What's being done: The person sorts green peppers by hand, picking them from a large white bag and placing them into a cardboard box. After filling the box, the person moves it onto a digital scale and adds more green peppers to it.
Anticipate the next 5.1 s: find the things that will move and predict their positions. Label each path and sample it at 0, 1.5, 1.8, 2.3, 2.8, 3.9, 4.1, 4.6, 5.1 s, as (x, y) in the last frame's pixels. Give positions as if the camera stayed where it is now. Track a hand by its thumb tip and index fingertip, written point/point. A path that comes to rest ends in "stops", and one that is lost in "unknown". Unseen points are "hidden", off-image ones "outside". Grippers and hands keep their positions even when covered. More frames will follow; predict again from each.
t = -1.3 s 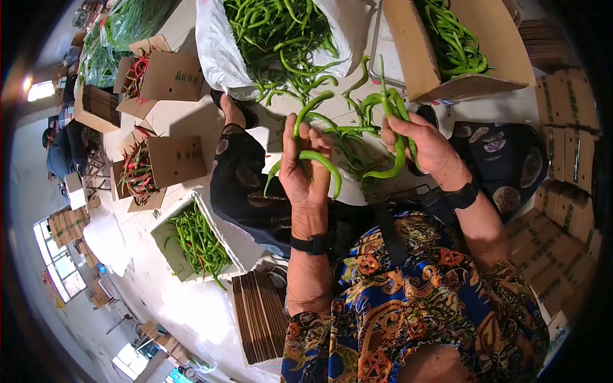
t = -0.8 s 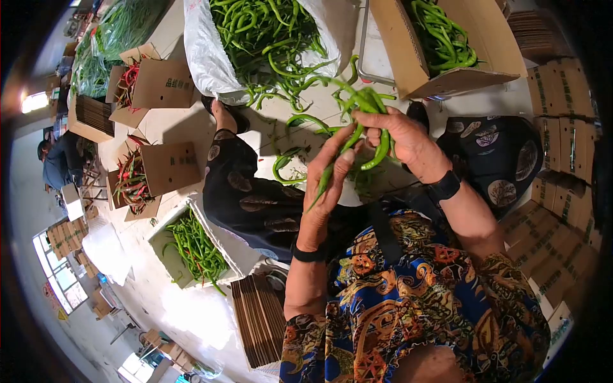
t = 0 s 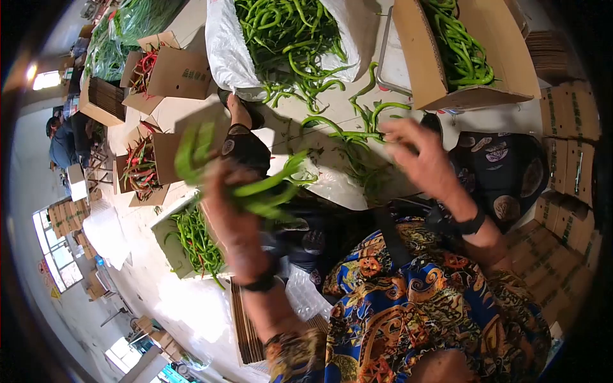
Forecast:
handful of green peppers: hidden (316, 116) (322, 125) (329, 101) (353, 108) (360, 111) (366, 106) (327, 115) (333, 114)
curved green pepper: (386, 107) (388, 105) (390, 107) (378, 121) (390, 115) (395, 141) stops
left hand: (219, 164)/(227, 164) (323, 128)/(323, 118) (312, 132)/(309, 122) (323, 101)/(331, 97) (340, 113)/(347, 112) (313, 128)/(303, 118) (351, 138)/(342, 123) (331, 139)/(327, 128) (322, 133)/(319, 119)
right hand: (389, 152)/(384, 130) (389, 120)/(390, 111) (391, 117)/(388, 106) (369, 113)/(366, 113) (365, 97)/(362, 97) (364, 121)/(358, 116) (370, 114)/(363, 111) (380, 107)/(376, 110) (384, 105)/(381, 112)

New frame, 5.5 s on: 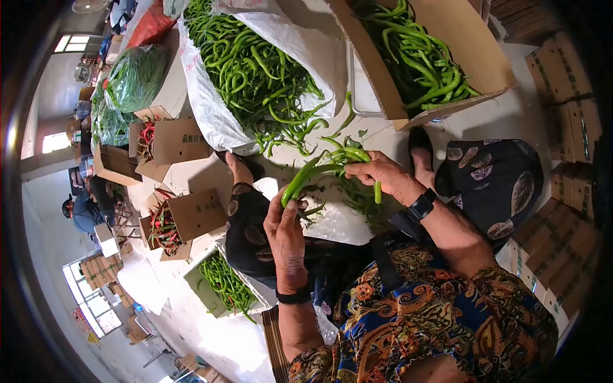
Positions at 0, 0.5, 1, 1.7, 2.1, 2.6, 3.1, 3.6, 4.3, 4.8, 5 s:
handful of green peppers: (302, 176) (278, 175) hidden hidden hidden hidden hidden hidden hidden hidden hidden
curved green pepper: (376, 182) (386, 167) (391, 153) (360, 129) (363, 132) (389, 172) hidden hidden hidden hidden hidden
bunch of thin green peppers: hidden hidden (347, 158) (349, 158) (318, 171) (356, 198) (358, 183) (312, 172) (183, 307) hidden hidden
left hand: (293, 201)/(291, 187) (264, 208)/(264, 189) (271, 97)/(276, 84) (348, 177)/(342, 164) (321, 180)/(318, 178) (365, 216)/(359, 214) (370, 188)/(368, 190) (323, 176)/(318, 173) (178, 320)/(181, 317) (227, 213)/(227, 206) (239, 130)/(234, 123)
right hand: (348, 165)/(346, 164) (372, 156)/(373, 156) (384, 152)/(385, 155) (362, 133)/(364, 128) (363, 137)/(368, 135) (395, 188)/(398, 182) (379, 200)/(376, 196) (345, 189)/(338, 180) (347, 196)/(345, 191) (318, 163)/(319, 164) (303, 121)/(304, 127)

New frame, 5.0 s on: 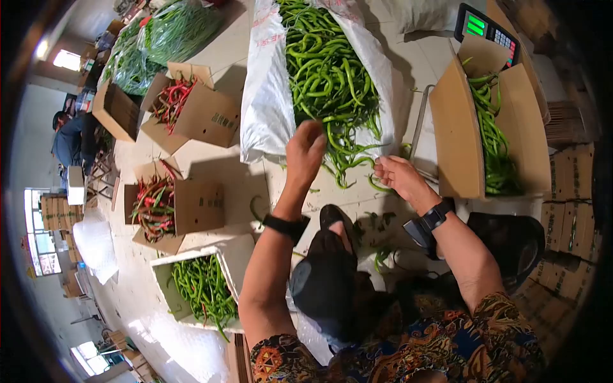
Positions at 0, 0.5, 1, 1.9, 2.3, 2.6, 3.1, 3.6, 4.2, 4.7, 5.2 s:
large tangled bunch of green peppers: hidden (344, 90) (346, 122) (365, 146) (367, 142) (375, 143) (362, 120) (352, 187) (375, 223) (376, 225) (399, 257)
left hand: (326, 139)/(319, 127) (337, 115)/(327, 77) (332, 147)/(335, 119) (345, 181)/(347, 151) (342, 183)/(343, 162) (389, 167)/(363, 138) (367, 142)/(347, 118) (344, 227)/(327, 173) (355, 245)/(358, 211) (356, 238)/(366, 214) (368, 262)/(400, 231)
right hand: (384, 157)/(378, 162) (367, 77)/(357, 86) (368, 137)/(362, 137) (381, 166)/(376, 159) (379, 152)/(376, 144) (375, 166)/(376, 150) (378, 190)/(380, 142) (466, 304)/(482, 276) (436, 288)/(428, 260) (439, 276)/(427, 256) (445, 246)/(427, 213)

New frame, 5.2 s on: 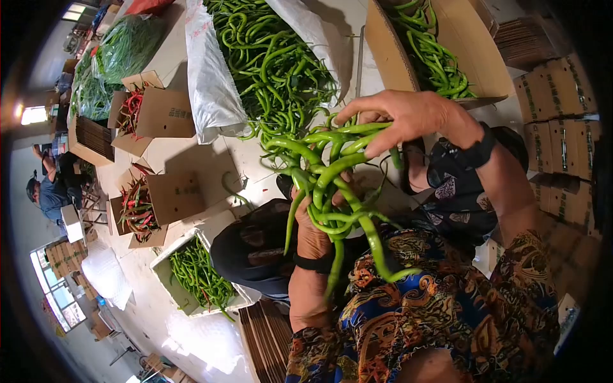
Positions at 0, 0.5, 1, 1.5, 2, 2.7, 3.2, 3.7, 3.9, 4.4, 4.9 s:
large tangled bunch of green peppers: (328, 182) (345, 181) (336, 183) (336, 191) (329, 188) (326, 184) (315, 184) (313, 183) (305, 184) (313, 187) (320, 182)
long arched green pepper: hidden (368, 111) (390, 122) (407, 61) outside hidden hidden hidden hidden hidden hidden
pair of long green peppers: hidden hidden hidden hidden hidden (380, 135) (433, 127) (387, 97) (376, 130) (375, 160) (429, 60)
left hand: (295, 192)/(328, 157) (307, 172)/(346, 149) (301, 172)/(346, 157) (306, 188)/(337, 152) (298, 183)/(332, 150) (293, 167)/(320, 143) (287, 168)/(303, 138) (287, 167)/(302, 132) (280, 167)/(292, 134) (287, 167)/(301, 133) (297, 164)/(309, 132)
right hand: (371, 158)/(349, 131) (366, 122)/(351, 116) (391, 102)/(371, 114) (419, 57)/(397, 56) outside (377, 135)/(362, 139) (446, 108)/(423, 116) (397, 103)/(378, 105) (380, 148)/(372, 134) (384, 187)/(372, 161) (452, 82)/(430, 71)

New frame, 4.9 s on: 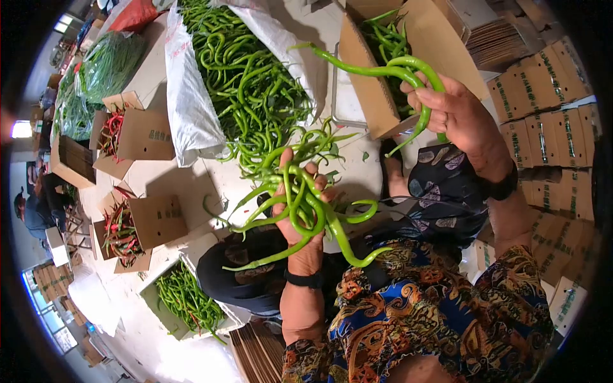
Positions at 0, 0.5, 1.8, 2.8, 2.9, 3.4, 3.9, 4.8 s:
large tangled bunch of green peppers: (302, 199) (303, 200) (273, 203) (297, 202) (299, 201) (320, 209) (297, 221) (305, 209)
pair of long green peppers: (402, 73) (421, 60) hidden hidden hidden hidden hidden hidden
few long wavy green peppers: hidden hidden hidden (345, 162) (348, 161) (359, 145) (358, 167) (456, 70)
left hand: (277, 183)/(288, 151) (279, 187)/(293, 157) (247, 194)/(250, 163) (298, 178)/(298, 154) (301, 178)/(298, 154) (323, 179)/(321, 156) (259, 188)/(296, 187) (281, 176)/(301, 167)
right hand: (426, 93)/(404, 83) (446, 102)/(435, 83) (478, 47)/(455, 23) (338, 156)/(325, 155) (343, 158)/(332, 158) (361, 140)/(348, 140) (381, 171)/(359, 153) (473, 77)/(449, 59)

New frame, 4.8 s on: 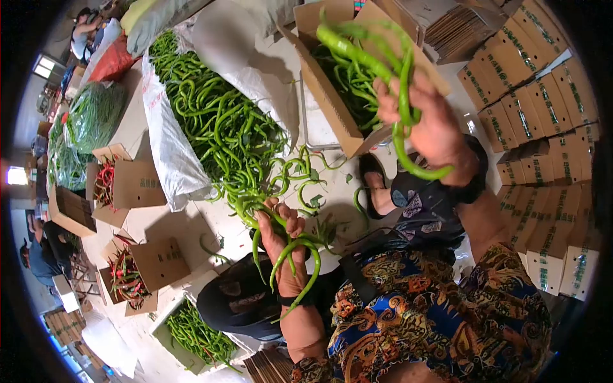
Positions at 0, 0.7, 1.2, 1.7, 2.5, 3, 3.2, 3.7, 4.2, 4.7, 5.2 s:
large tangled bunch of green peppers: (283, 239) (291, 233) (291, 230) (275, 235) (262, 210) (263, 206) hidden hidden hidden hidden hidden
few long wavy green peppers: (393, 81) (391, 64) (365, 64) hidden hidden hidden hidden hidden hidden hidden hidden
small bunch of curly green peppers: hidden hidden hidden (364, 186) (338, 191) (339, 186) (311, 185) (324, 169) (339, 175) (341, 186) (340, 195)
left hand: (255, 212)/(273, 201) (264, 206)/(281, 198) (270, 200)/(286, 194) (254, 206)/(264, 196) (275, 204)/(270, 190) (284, 204)/(273, 189) (330, 206)/(311, 186) (291, 228)/(279, 214) (256, 217)/(270, 202) (291, 213)/(297, 199) (300, 208)/(302, 205)
right hand: (410, 83)/(385, 71) (394, 57)/(379, 48) (379, 53)/(384, 58) (379, 192)/(372, 177) (342, 180)/(338, 187) (334, 187)/(326, 183) (314, 193)/(306, 185) (332, 156)/(320, 162) (358, 156)/(331, 169) (360, 157)/(336, 175) (352, 190)/(330, 184)

